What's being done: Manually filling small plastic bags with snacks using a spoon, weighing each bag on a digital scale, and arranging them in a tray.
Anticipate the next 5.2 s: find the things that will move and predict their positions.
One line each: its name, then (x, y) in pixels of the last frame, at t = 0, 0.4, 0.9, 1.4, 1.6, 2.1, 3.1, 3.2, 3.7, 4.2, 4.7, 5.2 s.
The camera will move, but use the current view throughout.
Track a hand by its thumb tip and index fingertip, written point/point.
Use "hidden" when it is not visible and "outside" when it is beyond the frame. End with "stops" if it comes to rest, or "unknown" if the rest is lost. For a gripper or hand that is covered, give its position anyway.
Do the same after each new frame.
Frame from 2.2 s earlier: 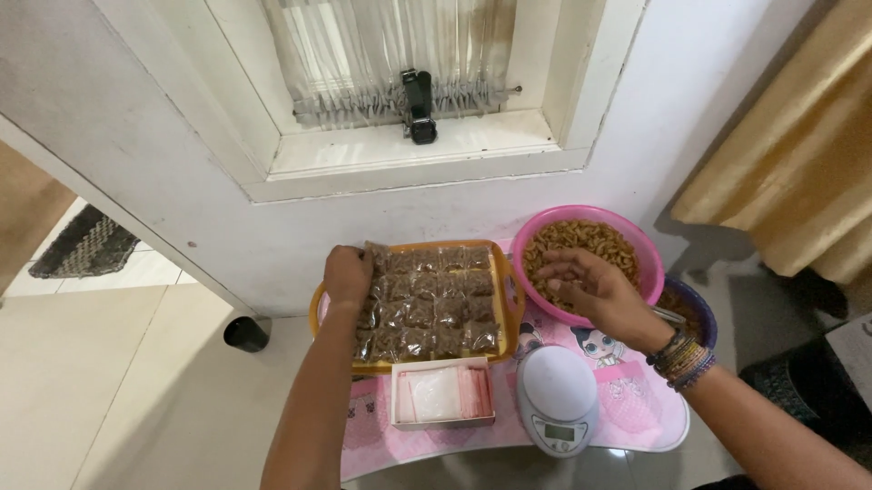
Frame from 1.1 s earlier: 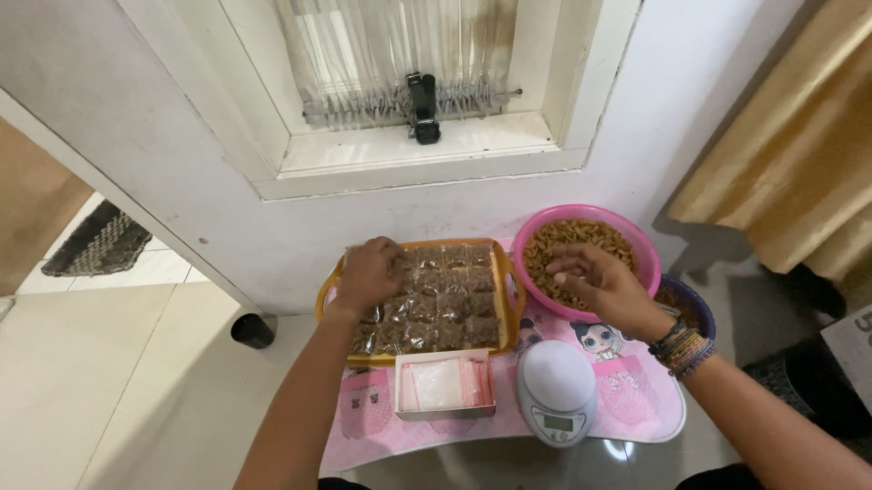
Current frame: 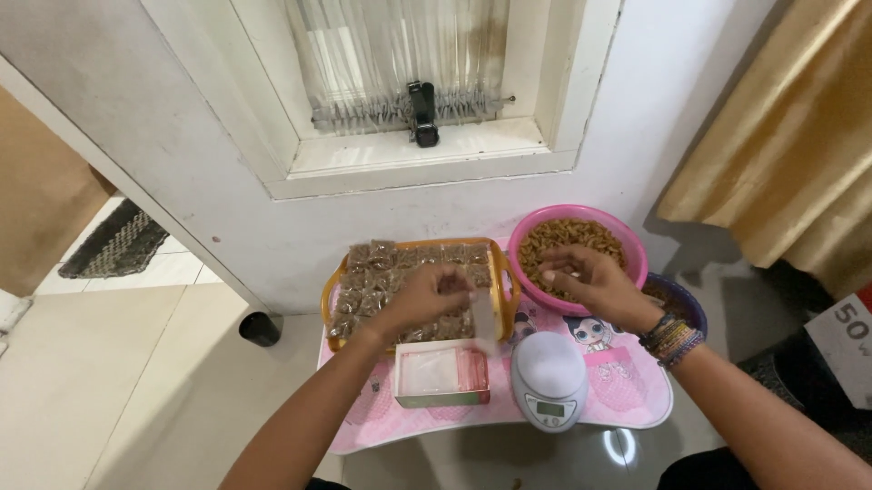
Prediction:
small clear zip bag: (484, 317) (508, 266) (518, 285) (511, 284) (513, 286) (510, 290) (498, 292) (498, 293) (498, 296) (501, 298) (501, 292) (497, 289)
metal spoon: (620, 286) (620, 286) (620, 286) (620, 286) (620, 286) (620, 286) (578, 272) (582, 278) (583, 269) (568, 281) (548, 272) (566, 256)
left hand: (470, 305)/(472, 295) (481, 265)/(475, 257) (524, 289)/(521, 282) (515, 287)/(516, 286) (517, 289)/(516, 288) (523, 309)/(511, 263) (514, 308)/(501, 275) (512, 308)/(500, 273) (515, 311)/(502, 277) (518, 315)/(505, 279) (516, 305)/(505, 276) (514, 297)/(503, 271)
right hand: (543, 277)/(540, 249) (538, 284)/(536, 280) (519, 299)/(522, 299) (512, 308)/(524, 299) (518, 305)/(522, 296) (533, 287)/(521, 289) (577, 274)/(566, 264) (587, 283)/(590, 273) (599, 283)/(601, 277) (588, 286)/(584, 284) (565, 278)/(564, 275) (586, 264)/(585, 259)

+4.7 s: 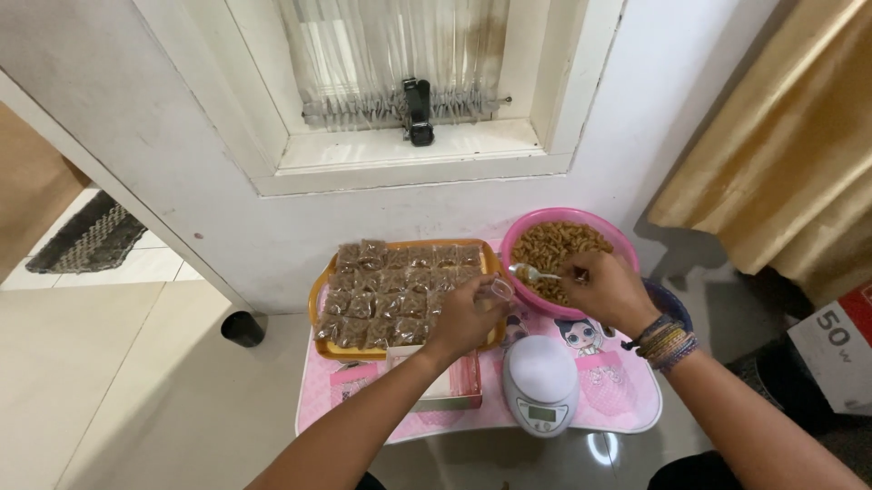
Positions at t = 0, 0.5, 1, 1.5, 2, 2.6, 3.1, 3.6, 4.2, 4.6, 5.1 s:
metal spoon: (546, 276) (563, 260) (561, 292) (559, 277) (538, 268) (556, 289) (565, 272) (536, 290) (578, 269) (565, 291) (563, 274)
right hand: (560, 282)/(558, 278) (579, 267)/(579, 262) (575, 295)/(574, 292) (579, 282)/(578, 279) (560, 275)/(552, 264) (568, 293)/(568, 290) (580, 276)/(583, 277) (555, 290)/(557, 292) (596, 276)/(600, 273) (572, 296)/(573, 290) (586, 278)/(593, 279)

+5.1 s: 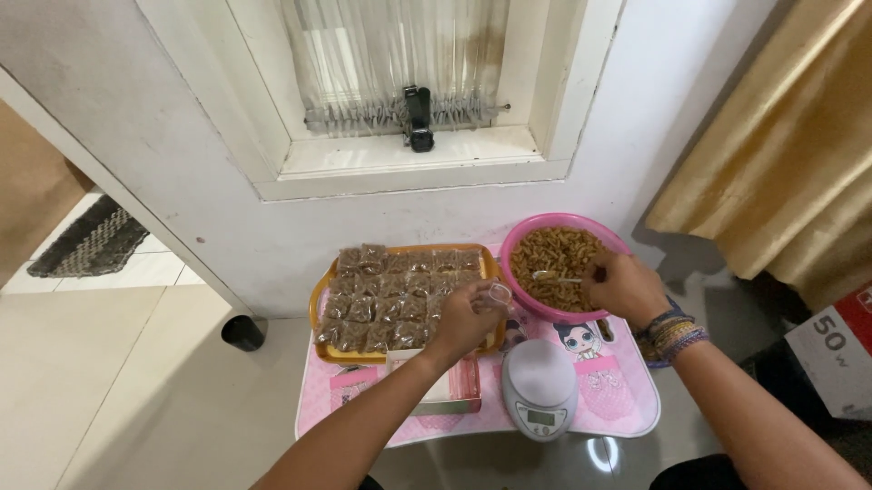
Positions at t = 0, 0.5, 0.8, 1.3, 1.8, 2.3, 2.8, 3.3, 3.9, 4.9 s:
metal spoon: (563, 279) (531, 282) (549, 265) (560, 293) (565, 279) (538, 288) (540, 270) (559, 292) (557, 274) (579, 296)
right hand: (585, 283)/(592, 284) (549, 286)/(550, 282) (574, 275)/(571, 266) (568, 296)/(568, 293) (585, 283)/(587, 281) (562, 289)/(569, 290) (565, 276)/(567, 276) (577, 295)/(576, 289) (579, 280)/(583, 277) (600, 293)/(603, 293)

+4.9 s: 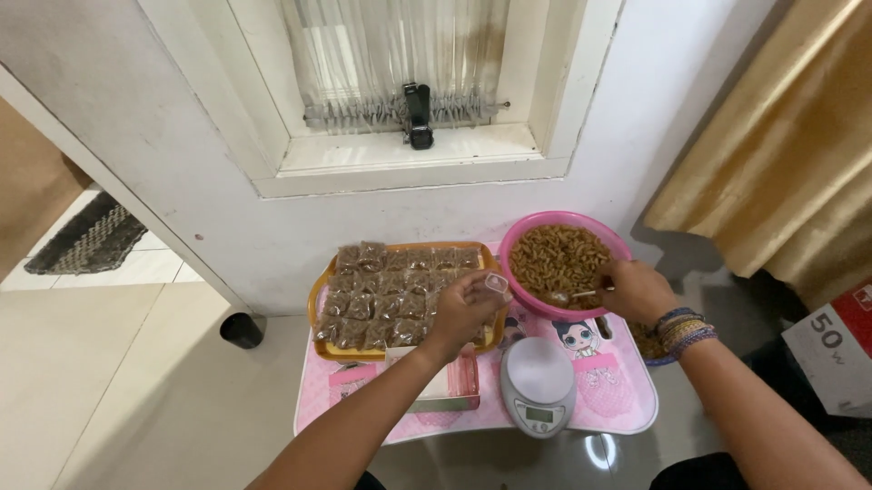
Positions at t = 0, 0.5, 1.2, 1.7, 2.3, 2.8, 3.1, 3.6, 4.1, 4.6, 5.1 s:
small clear zip bag: (492, 290) (493, 293) (496, 294) (496, 299) (497, 300) (498, 296) (498, 297) (498, 296) (506, 300) (505, 304) (500, 296)
metal spoon: (578, 294) (573, 278) (535, 282) (533, 282) (538, 272) (591, 269) (586, 273) (590, 273) (574, 262) (550, 270) (595, 270)
left hand: (509, 303)/(496, 271) (511, 304)/(497, 274) (517, 306)/(501, 281) (521, 304)/(506, 281) (520, 304)/(508, 283) (513, 307)/(499, 282) (510, 309)/(497, 281) (513, 306)/(501, 281) (522, 308)/(510, 283) (527, 310)/(512, 285) (515, 306)/(501, 279)
right hand: (599, 291)/(602, 290) (597, 275)/(604, 281) (552, 283)/(557, 279) (559, 283)/(553, 272) (561, 253)/(556, 256) (601, 251)/(604, 268) (591, 260)/(594, 278) (623, 254)/(616, 269) (616, 240)/(611, 254) (584, 243)/(574, 256) (620, 252)/(613, 266)

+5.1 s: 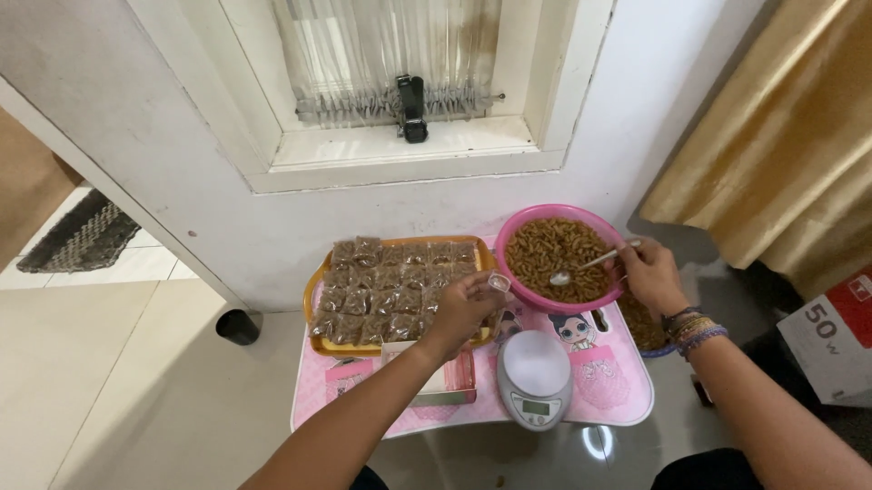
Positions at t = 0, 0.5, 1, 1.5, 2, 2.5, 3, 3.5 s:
metal spoon: (591, 263) (580, 275) (589, 263) (591, 260) (580, 256) (561, 266) (546, 257) (570, 269)
left hand: (510, 299)/(497, 273) (510, 299)/(497, 273) (509, 298)/(498, 275) (508, 301)/(495, 274) (511, 301)/(500, 277) (526, 312)/(513, 279) (521, 303)/(508, 277) (504, 289)/(498, 273)
right hand: (616, 245)/(609, 259) (610, 253)/(603, 267) (627, 247)/(618, 257) (635, 245)/(625, 254) (627, 240)/(615, 247) (600, 241)/(591, 251) (586, 227)/(573, 242) (587, 252)/(583, 272)

